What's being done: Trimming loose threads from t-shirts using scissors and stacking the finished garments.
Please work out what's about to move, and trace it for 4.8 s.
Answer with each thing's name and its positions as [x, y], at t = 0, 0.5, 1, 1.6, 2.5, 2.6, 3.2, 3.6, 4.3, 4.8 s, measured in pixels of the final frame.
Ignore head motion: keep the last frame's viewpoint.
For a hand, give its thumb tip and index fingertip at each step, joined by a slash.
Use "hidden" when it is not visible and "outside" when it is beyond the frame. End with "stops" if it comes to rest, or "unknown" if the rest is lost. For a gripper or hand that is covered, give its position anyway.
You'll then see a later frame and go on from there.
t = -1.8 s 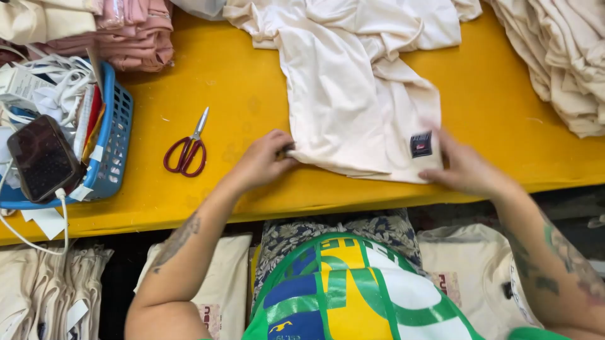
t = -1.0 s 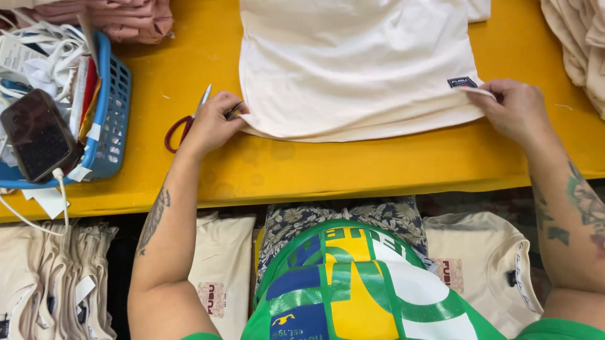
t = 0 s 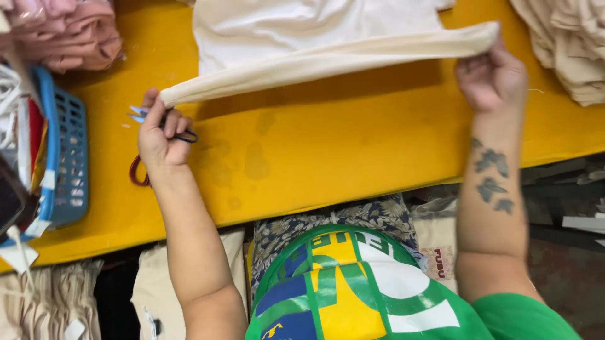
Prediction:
cream FUBU t-shirt: [321, 38] [317, 33] [313, 41] [330, 69] [319, 85] [323, 84] [332, 80] [337, 72] [301, 119] [334, 169]
black thread snips: [165, 125] [169, 125] [167, 137] [202, 165] [221, 172] [224, 169] [234, 158] [222, 156] [179, 135] [34, 152]
left hand: [163, 98]/[153, 93] [160, 96]/[150, 86] [171, 110]/[161, 82] [226, 162]/[219, 130] [243, 173]/[233, 127] [246, 169]/[240, 130] [256, 153]/[259, 155] [239, 149]/[243, 149] [194, 134]/[182, 137] [103, 122]/[92, 109]
right hand: [488, 37]/[496, 23] [465, 33]/[478, 31] [473, 30]/[466, 16] [470, 58]/[470, 45] [254, 155]/[251, 155] [264, 144]/[262, 149] [266, 142]/[264, 149] [292, 151]/[282, 139] [401, 101]/[423, 105] unknown

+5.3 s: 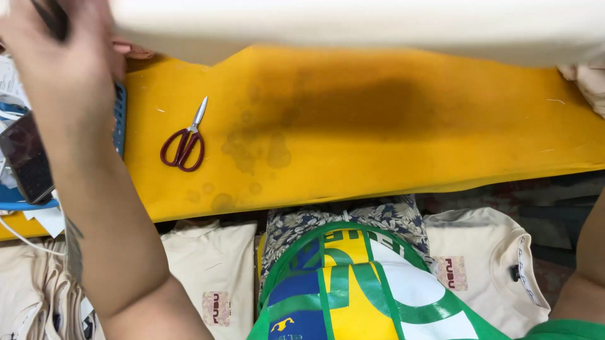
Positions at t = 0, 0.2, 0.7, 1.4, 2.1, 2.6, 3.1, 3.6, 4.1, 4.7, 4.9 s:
cream FUBU t-shirt: [350, 24] [340, 107] [338, 124] [341, 117] [333, 117] [329, 117] [336, 113] [344, 116] [351, 118] stops
black thread snips: [52, 19] [180, 149] [392, 88] [288, 68] [315, 134] [169, 115] [177, 117] [228, 98] [321, 93] [282, 185] [324, 188]
left hand: [120, 19]/[129, 14] [193, 138]/[201, 127] [382, 82]/[401, 59] [299, 66]/[312, 59] [321, 138]/[319, 126] [179, 110]/[179, 106] [187, 114]/[183, 116] [251, 93]/[258, 90] [311, 86]/[334, 73] [295, 186]/[295, 177] [337, 190]/[333, 173]
right hand: [563, 74]/[578, 23] [493, 136]/[500, 100] [472, 67]/[484, 83] [433, 72]/[428, 61] [376, 102]/[374, 74] [439, 61]/[445, 51] [256, 102]/[253, 72] [352, 41]/[339, 39] [378, 141]/[382, 124] [384, 158]/[382, 147] [384, 147]/[385, 141]

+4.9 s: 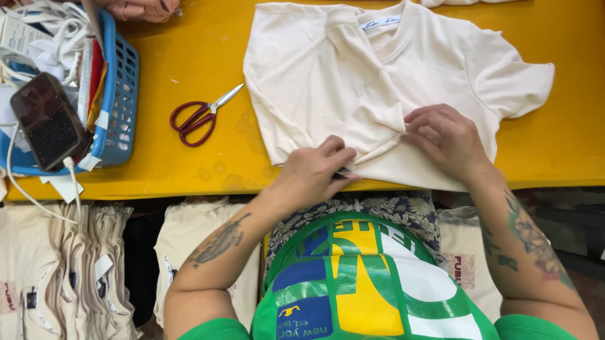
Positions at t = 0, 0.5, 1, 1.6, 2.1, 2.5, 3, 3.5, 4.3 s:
cream FUBU t-shirt: [378, 94] [377, 96] [369, 98] [362, 98] [361, 97] [362, 98] stops
black thread snips: [340, 174] [287, 124] [157, 138] outside [338, 46] [315, 28] [294, 17] [320, 40] [359, 91]
left hand: [353, 177]/[351, 158] [302, 126]/[300, 116] [181, 121]/[158, 104] [330, 8]/outside [335, 56]/[343, 39] [315, 36]/[321, 19] [296, 26]/[291, 7] [332, 36]/[334, 34] [376, 86]/[378, 82]
right hand: [409, 134]/[411, 127] [388, 118]/[389, 101] [386, 32]/[382, 24] [364, 25]/[366, 24] outside [429, 8]/outside [430, 7]/outside [420, 59]/[421, 42] [399, 87]/[408, 55]

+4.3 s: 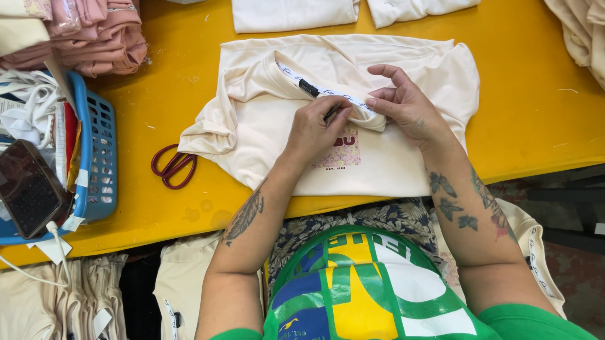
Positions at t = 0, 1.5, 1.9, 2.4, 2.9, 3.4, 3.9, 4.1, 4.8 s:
black thread snips: [332, 113] [349, 109] [348, 107] [346, 105] [345, 104] [344, 103] [342, 105] [314, 89] [229, 86]
left hand: [346, 106]/[348, 102] [350, 111]/[351, 105] [348, 109]/[351, 107] [346, 107]/[348, 102] [346, 107]/[349, 100] [343, 107]/[348, 100] [344, 107]/[347, 99] [317, 95]/[317, 86] [246, 68]/[243, 66]
right hand: [370, 103]/[373, 72] [365, 105]/[370, 76] [364, 107]/[366, 79] [363, 107]/[364, 79] [362, 107]/[364, 78] [362, 107]/[364, 79] [362, 106]/[364, 78] [363, 106]/[365, 79] [395, 52]/[410, 32]

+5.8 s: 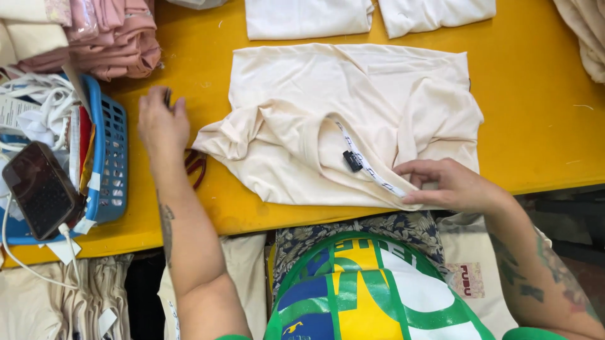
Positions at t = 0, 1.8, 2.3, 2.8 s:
cream FUBU t-shirt: [350, 127] outside outside outside
black thread snips: [167, 97] [163, 129] stops
left hand: [185, 101]/[169, 91] outside outside outside

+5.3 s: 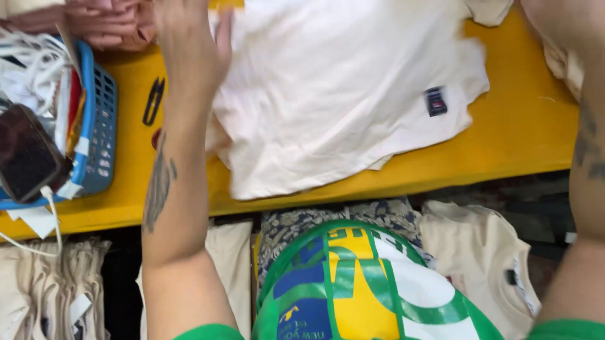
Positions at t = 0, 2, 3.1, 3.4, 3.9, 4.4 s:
cream FUBU t-shirt: [340, 90] [339, 103] [347, 87] [356, 84] [342, 83] [333, 81]
right hand: [473, 66]/[481, 28] [440, 114]/[441, 70] [487, 117]/[486, 123] [512, 81]/[508, 76] [508, 49]/[501, 58] [519, 43]/[503, 55]

